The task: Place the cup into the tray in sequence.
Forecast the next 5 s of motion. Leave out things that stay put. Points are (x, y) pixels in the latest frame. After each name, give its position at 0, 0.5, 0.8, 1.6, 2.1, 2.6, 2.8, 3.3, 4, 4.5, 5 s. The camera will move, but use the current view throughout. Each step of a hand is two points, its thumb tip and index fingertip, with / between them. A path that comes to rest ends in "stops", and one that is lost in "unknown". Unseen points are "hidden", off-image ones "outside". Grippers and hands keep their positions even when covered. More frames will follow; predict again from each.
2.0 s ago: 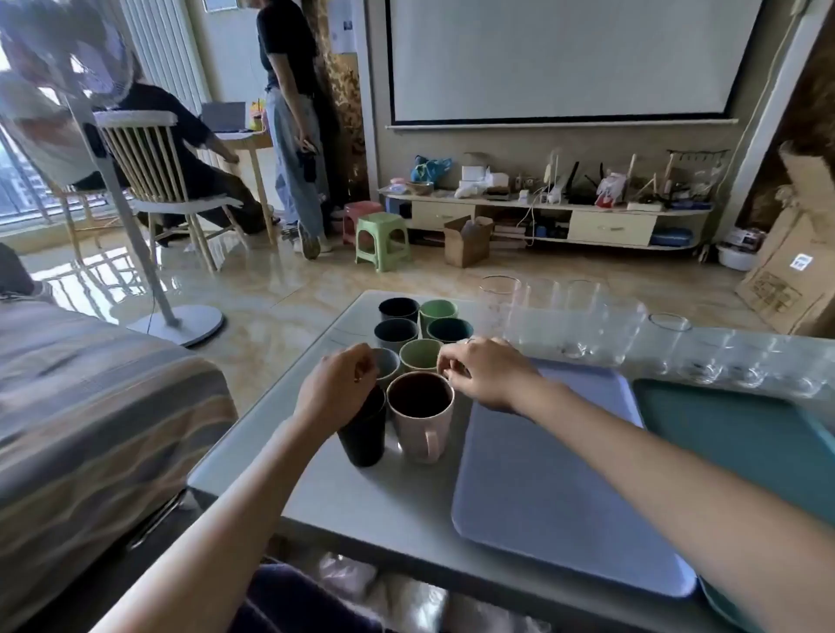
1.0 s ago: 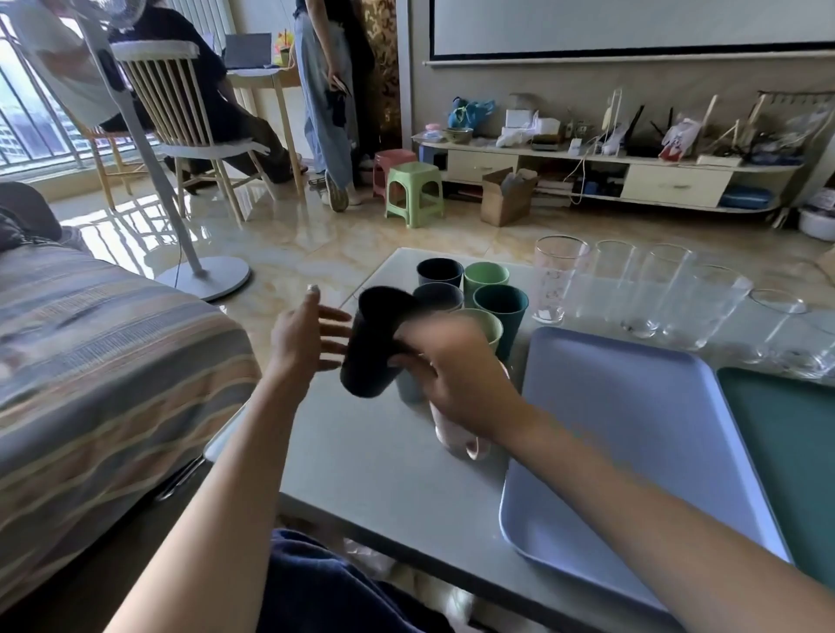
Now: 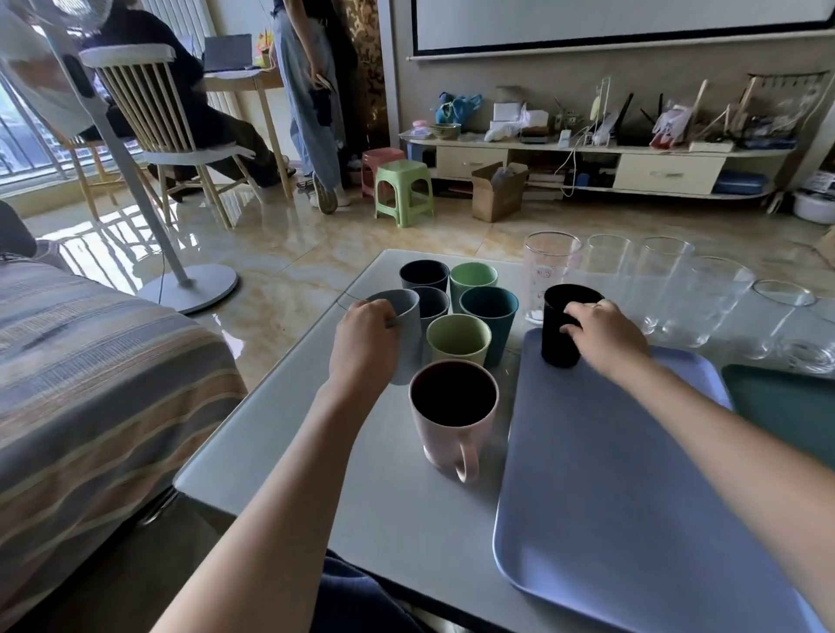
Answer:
black cup: (568, 324) (583, 309) stops
light blue-gray ribbed cup: (398, 334) (417, 290) (463, 276) (576, 366) (584, 357) stops
olive green ribbed cup: (458, 341) (458, 341) (458, 341) (478, 343) (473, 343) (473, 310) (523, 333) (582, 434) (576, 420) stops
dark gray ribbed cup: (431, 308) (431, 308) (431, 308) (431, 308) (431, 308) (431, 308) (431, 308) (431, 308) (426, 325) (441, 273) (586, 344)
left hand: (388, 323)/(392, 326) (403, 280)/(401, 270) (450, 290)/(446, 276) (483, 360)/(473, 337) (483, 344)/(472, 347) (456, 281)/(454, 270) (507, 304)/(505, 293) (456, 291)/(462, 298) (416, 327)/(417, 320) (426, 265)/(426, 258) (556, 344)/(555, 320)
right hand: (567, 326)/(567, 316) (485, 306)/(496, 254) (439, 318)/(467, 255) (554, 390)/(591, 355) (573, 444)/(618, 355) (521, 378)/(568, 302) (500, 357)/(557, 288) (567, 464)/(598, 405) (572, 499)/(600, 416) (623, 463)/(628, 399) (587, 419)/(634, 317)

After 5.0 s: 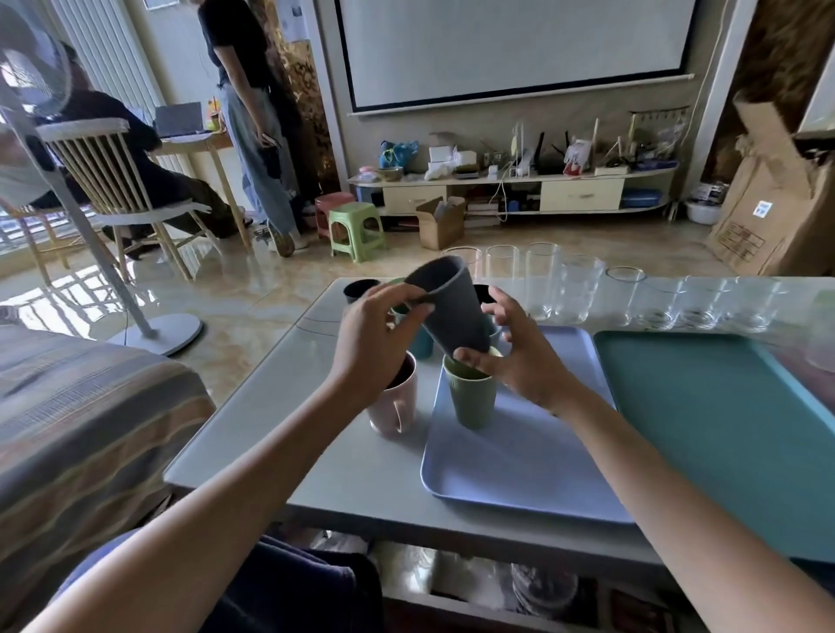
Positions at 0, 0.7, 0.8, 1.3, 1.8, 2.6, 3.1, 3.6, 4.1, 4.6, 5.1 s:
dark gray ribbed cup: (450, 308) (471, 430) stops
teal ribbed cup: (420, 339) (420, 339) (420, 339) (420, 339) (412, 319) (508, 237) (527, 308) stops
mint green cup: (403, 288) (403, 288) (403, 288) (403, 288) (403, 288) (403, 288) (403, 288) (415, 299) (411, 284) (492, 258) (544, 311)
left hand: (425, 307)/(425, 293) (417, 360)/(437, 340) (415, 359)/(432, 343) (384, 333)/(403, 326) (381, 340)/(389, 329) (409, 325)/(418, 326) (400, 308)/(406, 293) (414, 303)/(412, 280) (409, 278)/(412, 263) (484, 258)/(482, 238) (507, 277)/(513, 268)
right hand: (456, 356)/(484, 290) (470, 474)/(479, 405) (469, 473)/(477, 404) (553, 374)/(517, 372) (420, 313)/(415, 297) (533, 234)/(521, 223) (550, 300)/(533, 298) (552, 309)/(533, 284) (557, 313)/(536, 291) (528, 310)/(536, 265) (530, 339)/(556, 307)

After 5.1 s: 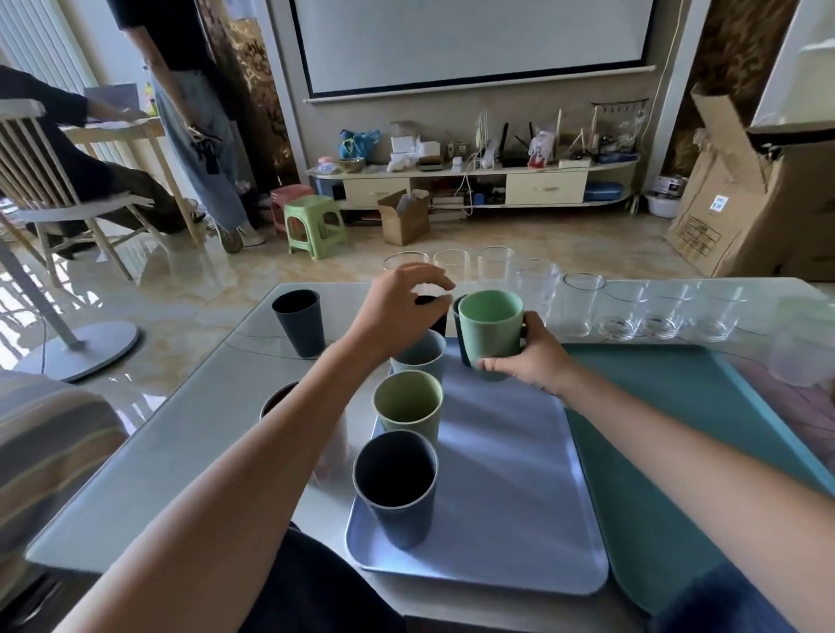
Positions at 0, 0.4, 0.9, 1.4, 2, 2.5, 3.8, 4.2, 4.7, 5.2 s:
mint green cup: (491, 333) (483, 364) (477, 352) stops
navy blue cup: (300, 322) (300, 322) (300, 322) (300, 322) (288, 320) (335, 273) (481, 414) (476, 408) stops
pink mug with handle: (313, 433) (313, 433) (313, 433) (313, 433) (313, 433) (313, 433) (313, 412) (334, 330) (435, 339) (510, 440)
left hand: (444, 297)/(452, 286) (349, 304)/(357, 306) (316, 317)/(327, 317) (250, 332)/(269, 309) (284, 319)/(277, 316) (327, 279)/(314, 242) (271, 381)/(300, 369) (275, 323)/(299, 285) (375, 290)/(400, 300) (383, 429)/(370, 417)
right hand: (476, 365)/(507, 325) (474, 400)/(495, 350) (524, 383)/(510, 318) (384, 298)/(340, 281) (306, 307)/(297, 312) (373, 259)/(344, 255) (522, 408)/(471, 378) (453, 392)/(432, 354) (475, 366)/(470, 410) (581, 425)/(581, 463)

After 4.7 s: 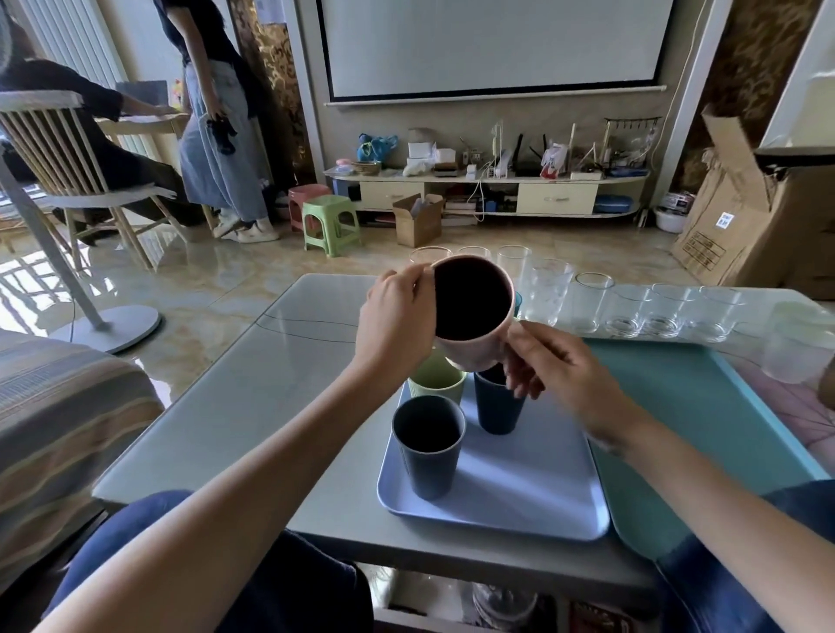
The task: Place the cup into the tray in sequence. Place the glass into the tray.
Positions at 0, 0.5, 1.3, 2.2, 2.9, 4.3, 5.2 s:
pink mug with handle: (471, 311) (529, 403) (510, 450) stops
wide clear textured glass: (547, 291) (547, 291) (547, 291) (547, 291) (541, 293) (535, 314) (535, 314)
left hand: (423, 265)/(440, 278) (417, 392)/(404, 382) (422, 358)/(397, 403) (382, 423)/(372, 431) (398, 387)/(379, 351) (395, 386)/(380, 352) (403, 376)/(380, 352)
right hand: (509, 327)/(502, 365) (592, 390)/(591, 418) (593, 427)/(589, 458) (576, 487)/(604, 491) (552, 284)/(552, 288) (546, 251)/(536, 243) (518, 250)/(521, 256)

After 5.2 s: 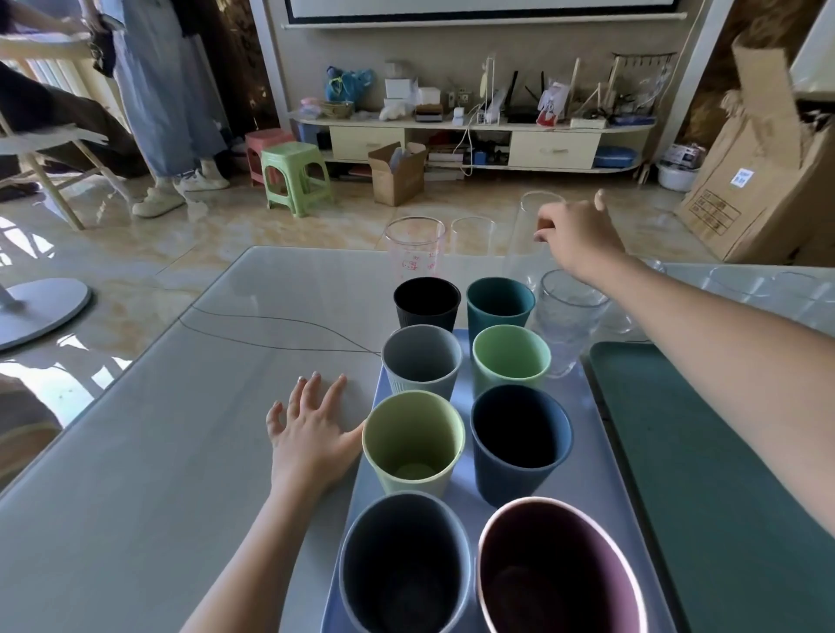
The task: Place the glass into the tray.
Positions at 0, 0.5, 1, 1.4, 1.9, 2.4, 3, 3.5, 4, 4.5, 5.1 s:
tall clear glass: (532, 239) (616, 168) (658, 355) (597, 372) (593, 372) (589, 365) stops
clear glass with pink print: (416, 251) (416, 251) (416, 251) (416, 251) (416, 251) (416, 251) (411, 241) (558, 160) (701, 424) (611, 438) (614, 433)
left hand: (377, 414)/(346, 370) (369, 422)/(344, 372) (371, 430)/(348, 379) (372, 424)/(349, 381) (371, 424)/(348, 381) (376, 421)/(349, 380) (376, 419)/(347, 379) (377, 448)/(350, 391) (367, 490)/(351, 436) (368, 495)/(352, 439) (373, 481)/(350, 428)
right hand: (540, 223)/(544, 232) (645, 155)/(643, 160) (691, 343)/(694, 352) (618, 358)/(623, 369) (609, 342)/(597, 322) (419, 225)/(418, 216) (419, 232)/(417, 238) (606, 131)/(602, 151) (789, 419)/(796, 449) (650, 448)/(659, 464) (668, 329)/(622, 332)

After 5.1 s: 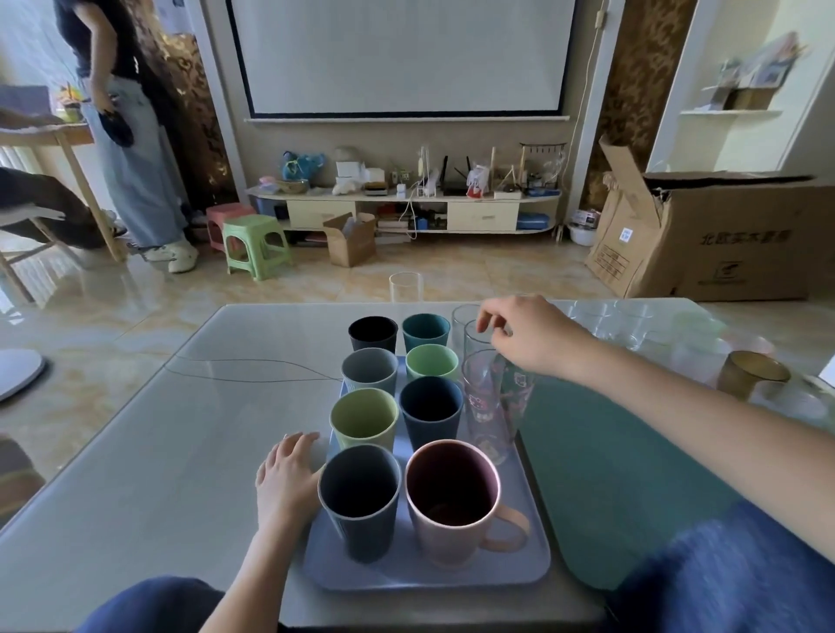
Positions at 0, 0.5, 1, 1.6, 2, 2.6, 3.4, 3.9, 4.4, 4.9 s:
slim thin-walled clear glass: (406, 295) (404, 293) (397, 269) (488, 202) (589, 407) (537, 474) (527, 480) stops
left hand: (337, 457)/(319, 429) (336, 426)/(315, 405) (332, 426)/(314, 405) (339, 464)/(333, 456) (332, 548)/(336, 527) (392, 553)/(358, 498) (375, 549)/(351, 510) (382, 549)/(350, 505) (373, 559)/(346, 512) (381, 580)/(338, 512)
right hand: (500, 326)/(480, 331) (402, 294)/(404, 288) (404, 271)/(398, 274) (522, 195)/(522, 202) (631, 394)/(640, 409) (557, 470)/(577, 480) (518, 479)/(519, 478) (523, 492)/(515, 463) (474, 547)/(463, 520) (497, 591)/(489, 582)

